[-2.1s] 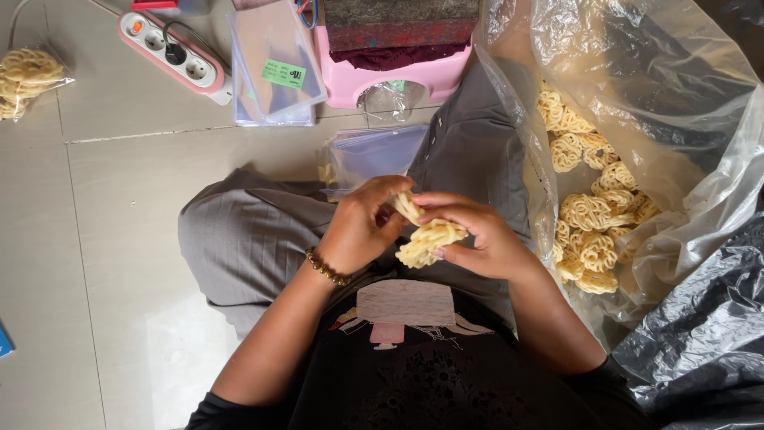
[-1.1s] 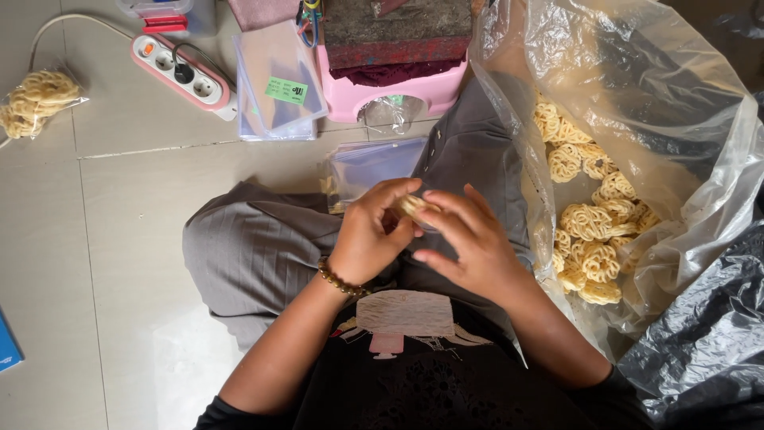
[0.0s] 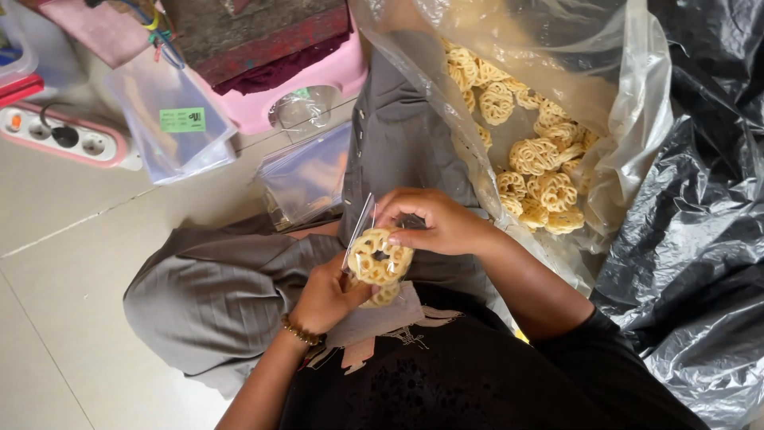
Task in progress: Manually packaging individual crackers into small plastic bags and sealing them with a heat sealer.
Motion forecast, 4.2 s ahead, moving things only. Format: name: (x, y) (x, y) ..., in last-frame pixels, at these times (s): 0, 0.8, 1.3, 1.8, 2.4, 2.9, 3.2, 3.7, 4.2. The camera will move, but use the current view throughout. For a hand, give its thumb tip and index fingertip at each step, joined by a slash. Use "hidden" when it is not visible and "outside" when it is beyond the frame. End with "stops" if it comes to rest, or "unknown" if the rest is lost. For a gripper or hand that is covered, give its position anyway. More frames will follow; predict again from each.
small clear plastic bag: (375, 251) (375, 222) (369, 210) (371, 218) (359, 213) (371, 221) stops
pair of round lattice crackers: (380, 259) (367, 250) (354, 229) (356, 238) (345, 231) (364, 253) stops
round lattice cracker: hidden (473, 131) (489, 105) (416, 146) (400, 167) (382, 208) (385, 202) (379, 206) (382, 210)
left hand: (372, 290)/(365, 262) (380, 273)/(365, 205) (372, 256)/(334, 175) (371, 263)/(337, 186) (368, 256)/(318, 186) (381, 274)/(351, 208) (370, 252)/(332, 197) (367, 252)/(342, 197) outside
right hand: (389, 236)/(383, 226) (466, 141)/(473, 115) (498, 110)/(514, 89) (436, 153)/(446, 139) (423, 166)/(426, 142) (410, 205)/(393, 180) (411, 199)/(407, 183) (401, 249)/(379, 201) (408, 194)/(405, 187)

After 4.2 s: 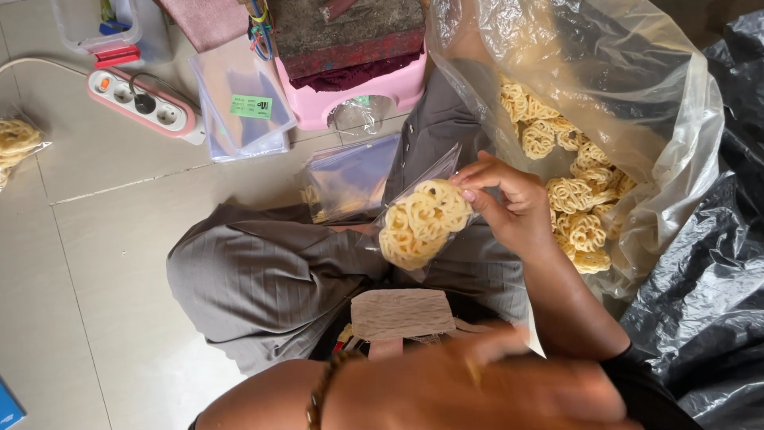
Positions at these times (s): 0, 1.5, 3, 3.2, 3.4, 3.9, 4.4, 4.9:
small clear plastic bag: (423, 217) (412, 226) (374, 128) (367, 73) (359, 62) (357, 62) (352, 69) (347, 187)
pair of round lattice crackers: (411, 239) (406, 238) hidden hidden (356, 87) (356, 88) (348, 94) hidden
round lattice cracker: (438, 207) (414, 219) hidden hidden (348, 37) (346, 35) (341, 46) hidden
left hand: outside/(558, 403) (397, 199)/(397, 192) (317, 106)/(329, 102) (311, 43)/(316, 49) (295, 2)/(302, 2) outside/(296, 0) (284, 9)/(292, 14) (299, 153)/(309, 153)
right hand: (463, 197)/(465, 189) (461, 181)/(450, 180) (410, 103)/(409, 101) (403, 23)/(404, 25) outside outside outside (376, 138)/(368, 120)

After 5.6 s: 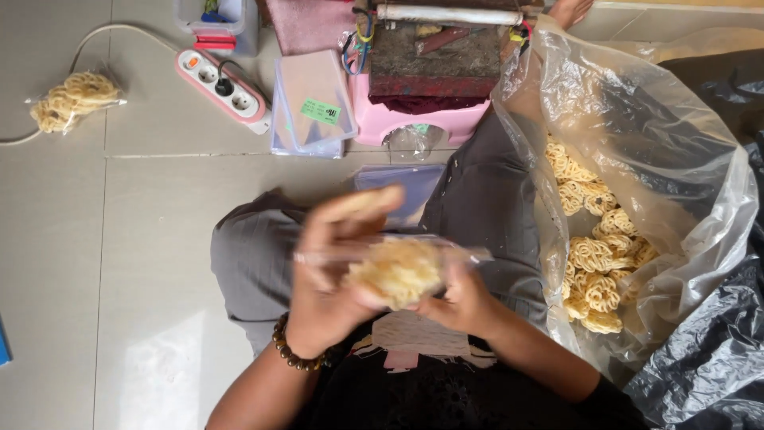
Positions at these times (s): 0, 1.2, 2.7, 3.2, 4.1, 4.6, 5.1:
small clear plastic bag: (396, 270) (170, 130) (156, 92) stops
small clear plastic bag: hidden hidden (384, 189) (472, 296) (410, 254) (361, 265) (381, 252)
pair of round lattice crackers: hidden hidden (571, 259) (593, 241) (560, 218) (579, 193) (411, 247)
left hand: (379, 283)/(378, 214) (213, 176)/(182, 168) (358, 183)/(335, 156) (471, 280)/(482, 266) (386, 236)/(388, 212) (356, 236)/(369, 215) (380, 241)/(394, 226)
right hand: (409, 303)/(418, 244) (419, 250)/(409, 219) (555, 263)/(586, 247) (621, 244)/(602, 241) (555, 224)/(561, 226) (574, 211)/(590, 190) (427, 268)/(421, 246)

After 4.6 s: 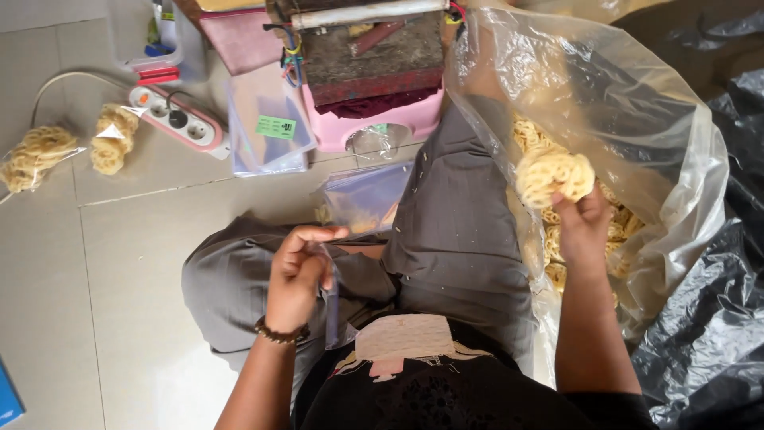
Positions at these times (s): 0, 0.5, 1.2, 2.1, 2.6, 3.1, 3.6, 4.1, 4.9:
small clear plastic bag: (331, 293) (349, 277) (372, 272) (392, 262) (379, 265) (418, 235) (431, 263) (411, 238) (421, 227)
pair of round lattice crackers: (554, 177) (377, 269) (402, 279) (404, 253) (414, 245) (424, 237) (433, 265) (409, 254) (407, 236)
round lattice cracker: hidden hidden hidden hidden hidden hidden hidden (555, 201) (456, 197)
left hand: (323, 262)/(332, 240) (348, 265)/(360, 247) (373, 270)/(386, 240) (387, 270)/(397, 238) (376, 261)/(389, 224) (407, 279)/(407, 224) (426, 298)/(422, 249) (405, 279)/(410, 236) (405, 258)/(398, 201)
right hand: (551, 197)/(565, 172) (397, 289)/(387, 267) (418, 288)/(411, 268) (411, 263)/(410, 243) (385, 280)/(377, 255) (447, 230)/(459, 189) (447, 233)/(439, 230) (556, 199)/(568, 183) (470, 200)/(493, 184)

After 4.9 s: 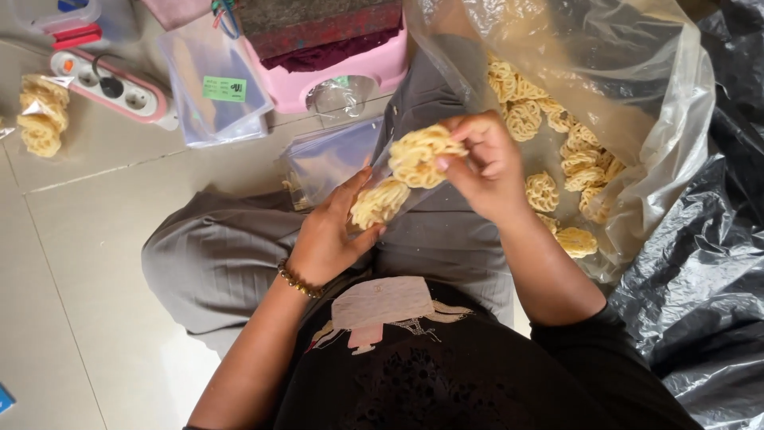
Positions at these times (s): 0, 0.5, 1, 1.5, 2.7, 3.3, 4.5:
small clear plastic bag: (392, 191) (375, 242) (372, 234) (360, 229) (343, 111) (320, 24) (292, 132)
pair of round lattice crackers: (378, 203) (379, 261) (369, 263) (361, 253) (352, 119) (328, 54) hidden
round lattice cracker: (425, 155) (384, 223) (368, 225) (367, 223) (349, 106) outside hidden
left hand: (379, 226)/(364, 166) (381, 268)/(377, 214) (377, 251)/(360, 193) (332, 217)/(340, 201) (302, 114)/(306, 112) outside (286, 103)/(289, 101)
right hand: (440, 158)/(464, 138) (397, 222)/(395, 212) (418, 187)/(413, 154) (429, 187)/(420, 181) (387, 102)/(382, 104) outside (294, 83)/(290, 78)

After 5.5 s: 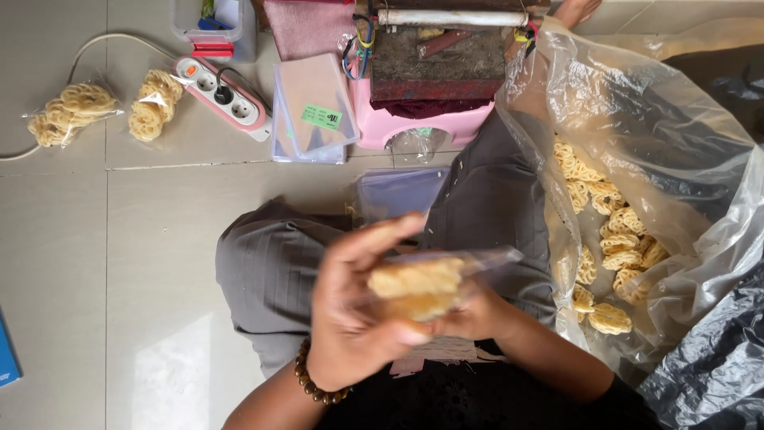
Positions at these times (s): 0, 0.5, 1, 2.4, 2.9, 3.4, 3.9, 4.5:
small clear plastic bag: (427, 284) (449, 351) (165, 165) (153, 158) stops
small clear plastic bag: hidden hidden hidden (379, 196) (380, 211) (484, 290) (455, 300) (344, 256)
round lattice crackers: hidden hidden hidden (575, 237) (598, 257) (556, 257) (551, 257) (580, 241)
left hand: (416, 312)/(400, 246) (452, 380)/(433, 341) (98, 214)/(126, 222) (378, 211)/(367, 185) (382, 182)/(369, 151) (471, 257)/(480, 233) (422, 256)/(433, 240) (339, 198)/(338, 190)
right hand: (417, 333)/(397, 295) (411, 352)/(393, 307) (474, 232)/(474, 195) (569, 242)/(597, 238) (598, 260)/(620, 258) (551, 257)/(558, 257) (544, 261)/(544, 258) (573, 246)/(587, 245)

